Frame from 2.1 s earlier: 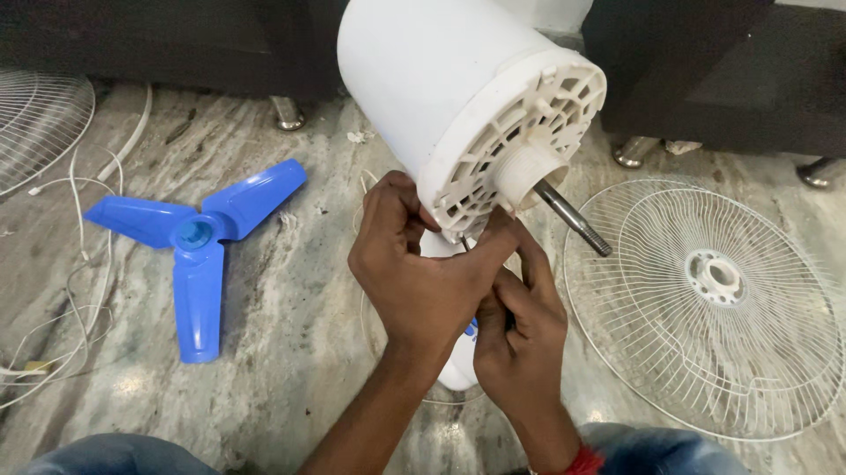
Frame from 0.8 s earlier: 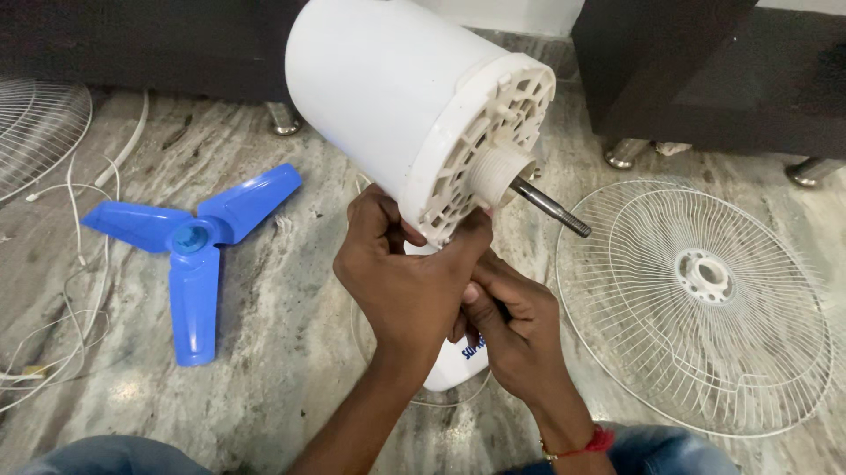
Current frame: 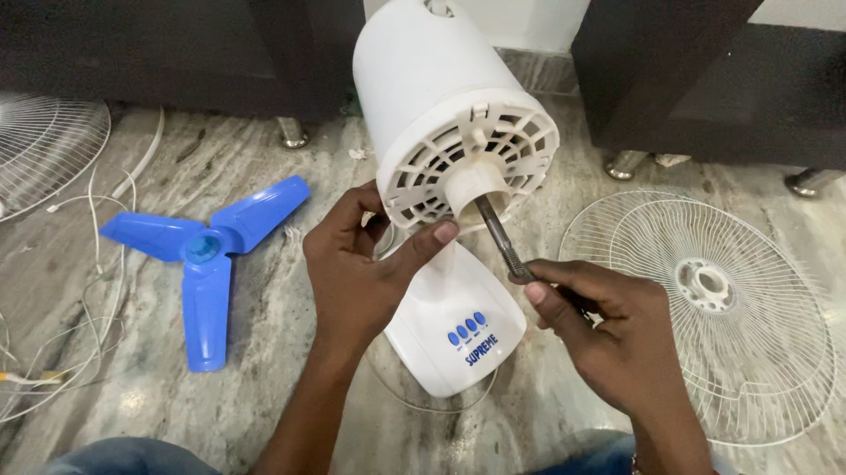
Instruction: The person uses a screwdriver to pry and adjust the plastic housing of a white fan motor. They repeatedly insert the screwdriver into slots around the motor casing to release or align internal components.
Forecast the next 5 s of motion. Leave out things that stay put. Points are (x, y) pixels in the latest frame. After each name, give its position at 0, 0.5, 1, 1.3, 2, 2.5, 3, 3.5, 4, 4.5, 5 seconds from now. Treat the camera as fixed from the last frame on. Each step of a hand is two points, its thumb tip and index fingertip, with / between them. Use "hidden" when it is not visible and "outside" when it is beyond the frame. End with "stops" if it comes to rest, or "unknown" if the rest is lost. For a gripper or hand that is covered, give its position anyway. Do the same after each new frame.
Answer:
white table fan body with motor housing: (463, 152) (463, 153) (456, 156) (398, 138) (411, 146) (410, 146) (407, 146) (412, 145) (400, 142) (414, 139) (414, 144)
small green screwdriver: (562, 292) (517, 262) (501, 267) (495, 284) (444, 291) (407, 285) (420, 277) (444, 267) (434, 263) (442, 273) (439, 290)
left hand: (444, 230)/(415, 214) (467, 256)/(402, 232) (467, 241)/(429, 213) (440, 251)/(418, 215) (438, 324)/(435, 267) (404, 320)/(399, 273) (420, 317)/(414, 270) (452, 321)/(432, 271) (430, 294)/(423, 255) (443, 298)/(436, 250) (449, 309)/(435, 263)
right hand: (532, 293)/(529, 275) (528, 263)/(514, 247) (505, 271)/(492, 251) (494, 283)/(489, 266) (453, 281)/(458, 268) (461, 255)/(474, 196) (454, 261)/(462, 210) (460, 238)/(465, 205) (455, 242)/(461, 204) (445, 225)/(457, 193) (439, 221)/(456, 195)

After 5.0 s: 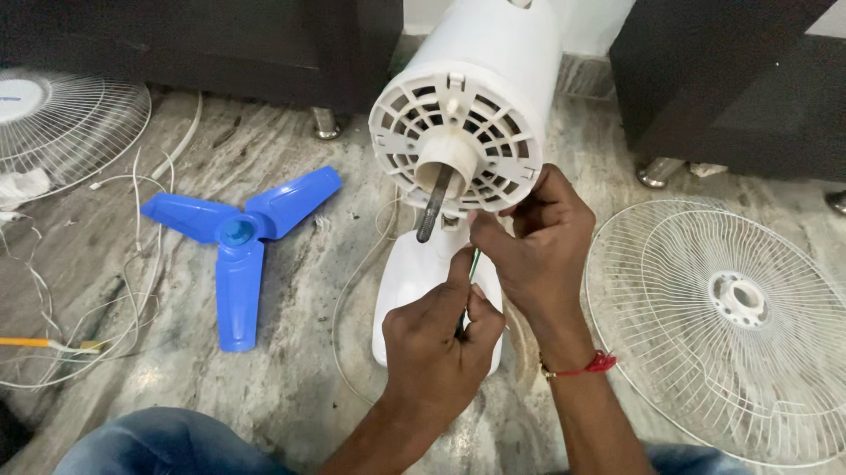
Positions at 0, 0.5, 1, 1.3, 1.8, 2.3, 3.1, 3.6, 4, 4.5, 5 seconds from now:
white table fan body with motor housing: (457, 132) (458, 126) (456, 133) (461, 128) (465, 130) (466, 131) (485, 134) (488, 130) (484, 135) (490, 147) (489, 149)
small green screwdriver: (471, 277) (466, 274) (472, 255) (480, 248) (475, 262) (470, 263) (459, 267) (396, 251) (398, 245) (412, 217) (403, 235)
left hand: (479, 296)/(468, 250) (471, 298)/(463, 246) (460, 286)/(460, 245) (484, 281)/(471, 242) (481, 280)/(481, 247) (459, 284)/(468, 258) (455, 286)/(441, 205) (415, 238)/(411, 238) (434, 212)/(432, 180) (444, 203)/(434, 203) (438, 209)/(426, 203)
right hand: (474, 210)/(492, 186) (457, 203)/(491, 194) (509, 234)/(506, 199) (508, 233)/(507, 198) (467, 208)/(496, 196) (465, 208)/(498, 204) (460, 213)/(505, 218) (464, 211)/(503, 216) (474, 213)/(514, 209) (480, 219)/(522, 201) (501, 248)/(547, 223)

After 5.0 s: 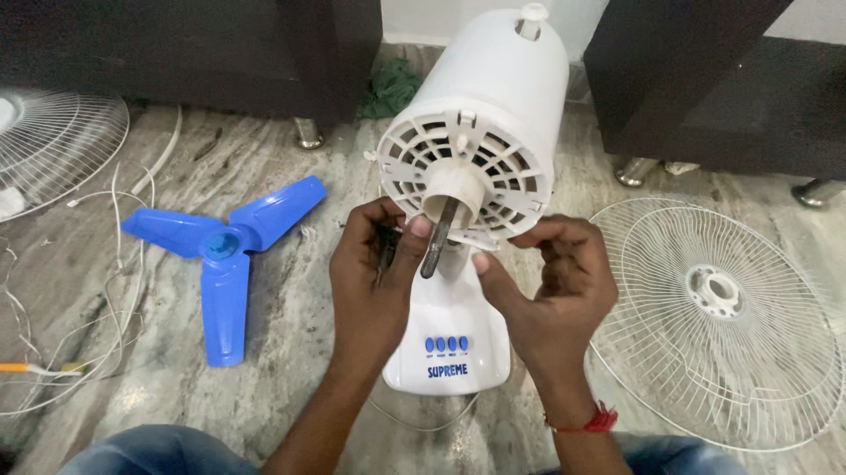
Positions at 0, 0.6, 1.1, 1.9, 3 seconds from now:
small green screwdriver: (385, 248) (525, 306) (490, 271) (496, 264) (501, 273)
left hand: (419, 220)/(407, 214) (530, 308)/(518, 282) (499, 268)/(496, 243) (507, 278)/(497, 242) (508, 270)/(500, 261)
right hand: (483, 256)/(528, 231) (551, 270)/(549, 248) (546, 247)/(574, 193) (532, 218)/(556, 169) (539, 233)/(550, 178)

